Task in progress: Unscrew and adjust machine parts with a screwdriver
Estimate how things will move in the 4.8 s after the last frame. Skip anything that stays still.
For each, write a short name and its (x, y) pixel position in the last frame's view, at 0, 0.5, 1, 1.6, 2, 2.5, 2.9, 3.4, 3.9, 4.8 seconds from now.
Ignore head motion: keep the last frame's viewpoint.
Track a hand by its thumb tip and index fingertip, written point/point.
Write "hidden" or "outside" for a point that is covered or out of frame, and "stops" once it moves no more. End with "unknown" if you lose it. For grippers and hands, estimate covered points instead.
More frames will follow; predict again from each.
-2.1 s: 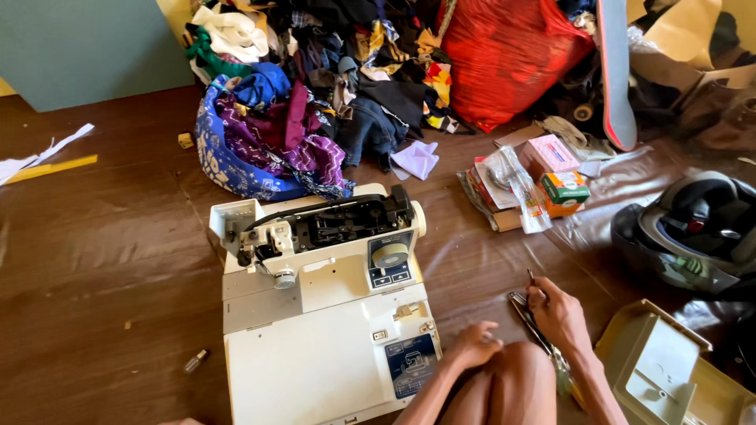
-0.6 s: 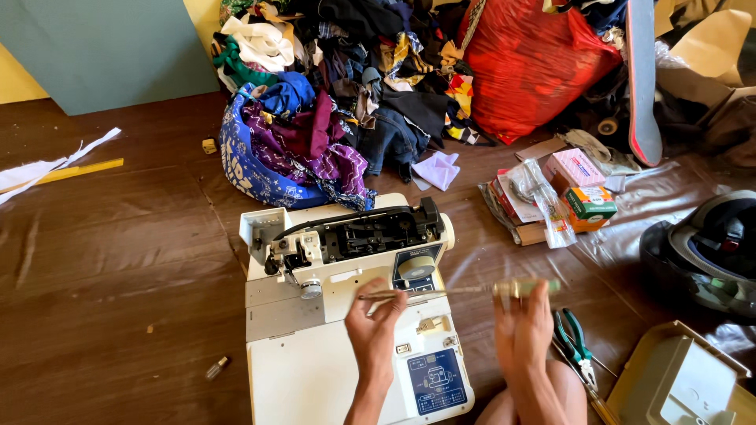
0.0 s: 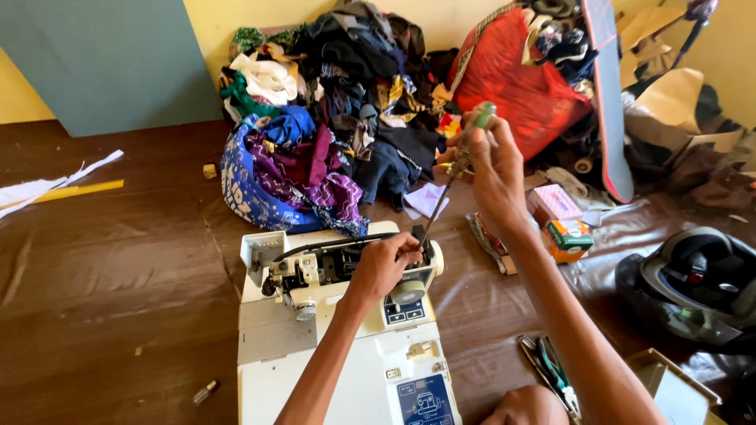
screwdriver with clear green handle: (454, 175) (439, 177) (438, 179) (438, 181) (436, 194) (442, 188) (445, 191) (432, 192) (432, 183) (436, 190)
right hand: (480, 130)/(469, 118) (444, 144)/(449, 128) (438, 145)/(449, 128) (424, 155)/(459, 136) (445, 115)/(435, 154) (424, 131)/(452, 141) (436, 143)/(437, 119) (426, 145)/(415, 135) (436, 144)/(420, 111) (419, 162)/(430, 117)

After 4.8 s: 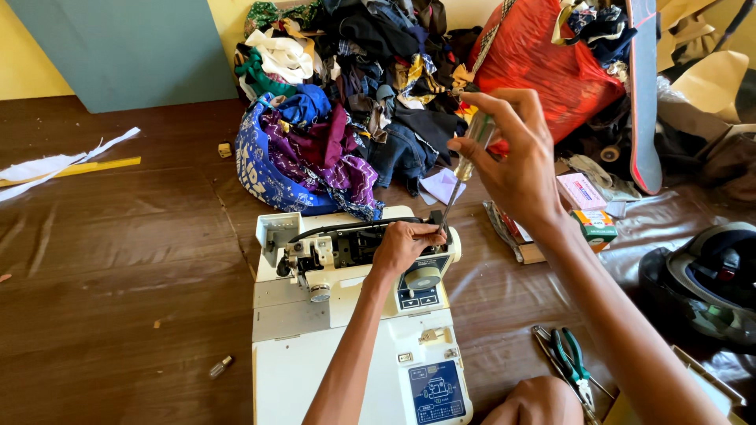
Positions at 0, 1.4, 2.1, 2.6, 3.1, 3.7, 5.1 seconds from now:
screwdriver with clear green handle: (462, 175) (465, 177) (466, 175) (468, 157) (464, 138) (457, 144) (437, 163)
left hand: (444, 241)/(445, 229) (447, 240)/(450, 239) (454, 245)/(439, 241) (447, 231)/(447, 222) (438, 207)/(438, 203) (437, 207)/(436, 201) (434, 210)/(435, 210)
right hand: (448, 143)/(463, 94) (476, 135)/(471, 101) (460, 162)/(470, 98) (481, 129)/(504, 56) (465, 105)/(497, 59) (456, 111)/(485, 68) (428, 79)/(417, 119)

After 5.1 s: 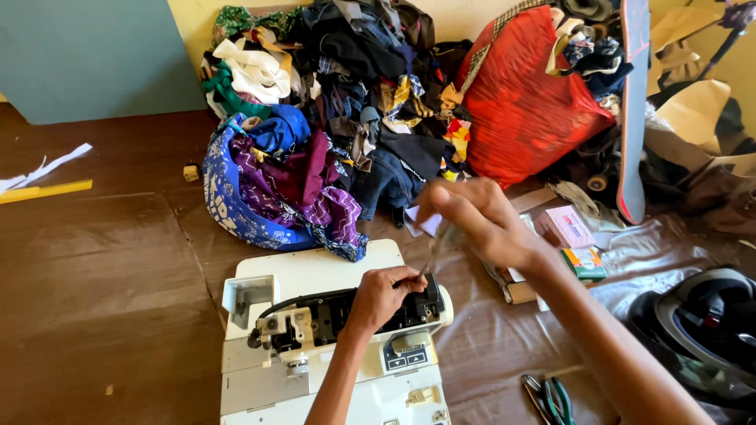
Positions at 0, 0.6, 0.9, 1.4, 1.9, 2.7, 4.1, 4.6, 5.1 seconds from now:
screwdriver with clear green handle: (433, 250) (449, 253) (452, 248) (448, 246) (448, 253) (456, 238) (462, 235) (467, 241) (459, 269)
left hand: (426, 282)/(427, 282) (437, 273)/(446, 248) (444, 264)/(450, 253) (451, 260)/(442, 244) (456, 270)/(447, 258) (446, 268)/(462, 256) (448, 277)/(444, 266) (451, 276)/(449, 270) (441, 303)/(443, 298)
right hand: (431, 188)/(415, 225) (456, 225)/(461, 177) (467, 231)/(449, 178) (454, 219)/(462, 170) (467, 223)/(454, 187) (485, 208)/(474, 160) (467, 218)/(508, 152) (483, 231)/(495, 163) (462, 258)/(485, 200)

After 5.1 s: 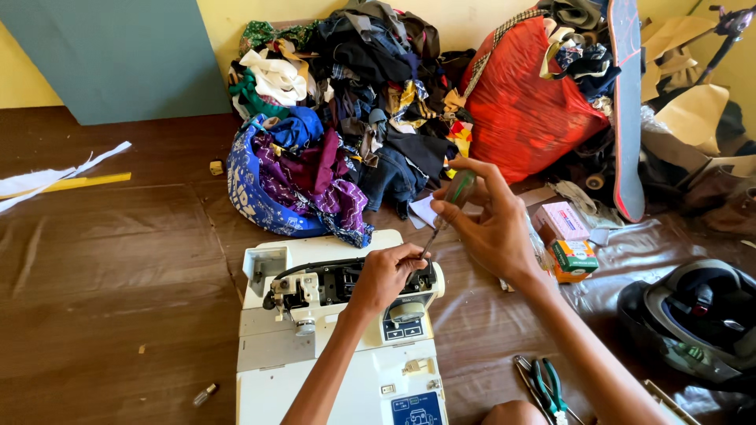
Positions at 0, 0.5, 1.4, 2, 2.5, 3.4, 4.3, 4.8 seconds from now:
screwdriver with clear green handle: (438, 226) (435, 227) (435, 232) (430, 250) (422, 247) (434, 235) (437, 234) (429, 234)
left hand: (428, 261)/(429, 257) (423, 264)/(424, 260) (422, 264)/(429, 261) (421, 271)/(427, 275) (417, 270)/(423, 271) (424, 270)/(418, 264) (425, 270)/(420, 263) (427, 277)/(424, 273)
right hand: (434, 206)/(453, 161) (425, 212)/(452, 167) (419, 216)/(454, 176) (442, 188)/(445, 231) (418, 189)/(433, 232) (412, 205)/(423, 185) (423, 218)/(439, 165) (424, 218)/(434, 175)

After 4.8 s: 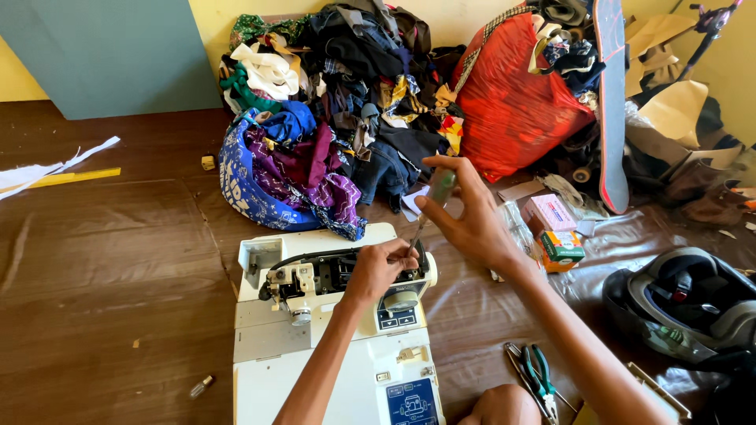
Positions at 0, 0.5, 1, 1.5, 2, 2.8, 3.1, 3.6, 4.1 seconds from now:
screwdriver with clear green handle: (422, 220) (430, 222) (422, 221) (429, 220) (426, 217) (442, 204) (372, 224) (340, 233) (335, 239)
left hand: (420, 263)/(417, 260) (418, 267)/(422, 253) (416, 260)/(417, 257) (421, 260)/(415, 257) (412, 278)/(408, 268) (411, 259)/(412, 250) (351, 268)/(355, 262) (331, 272)/(334, 266) (330, 274)/(334, 270)
right hand: (417, 202)/(426, 161) (418, 197)/(439, 151) (415, 204)/(425, 175) (421, 196)/(437, 159) (419, 182)/(439, 144) (447, 166)/(466, 135) (364, 198)/(390, 156) (323, 210)/(345, 170) (306, 223)/(339, 186)

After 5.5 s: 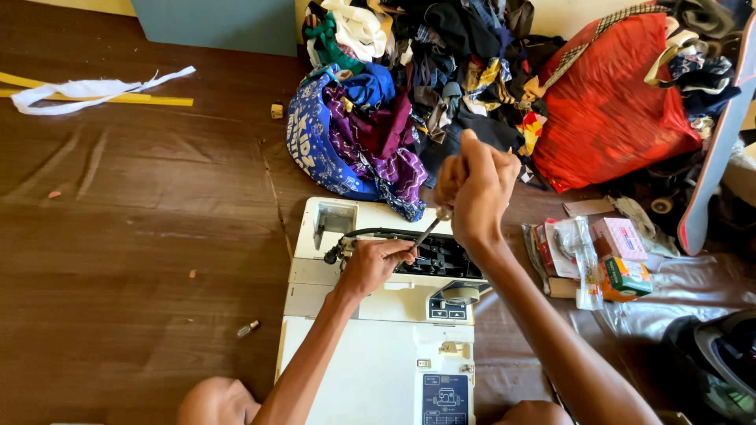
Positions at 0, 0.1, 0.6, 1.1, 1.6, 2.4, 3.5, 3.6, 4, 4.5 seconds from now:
screwdriver with clear green handle: (439, 217) (437, 215) (429, 206) (434, 220) (439, 220) (449, 224) (448, 225) (446, 222) (449, 217) (466, 181)
left hand: (412, 257)/(417, 255) (415, 256)/(419, 253) (414, 253)/(413, 245) (426, 253)/(425, 245) (437, 244)/(429, 233) (449, 249)/(441, 240) (438, 247)/(437, 239) (439, 246)/(433, 236) (437, 238)/(444, 233) (441, 209)/(450, 207)
right hand: (465, 136)/(469, 189) (453, 138)/(465, 189) (424, 159)/(443, 156) (444, 189)/(443, 181) (446, 196)/(437, 162) (451, 196)/(451, 149) (458, 213)/(487, 134) (453, 205)/(472, 145) (464, 195)/(491, 132) (487, 162)/(529, 104)

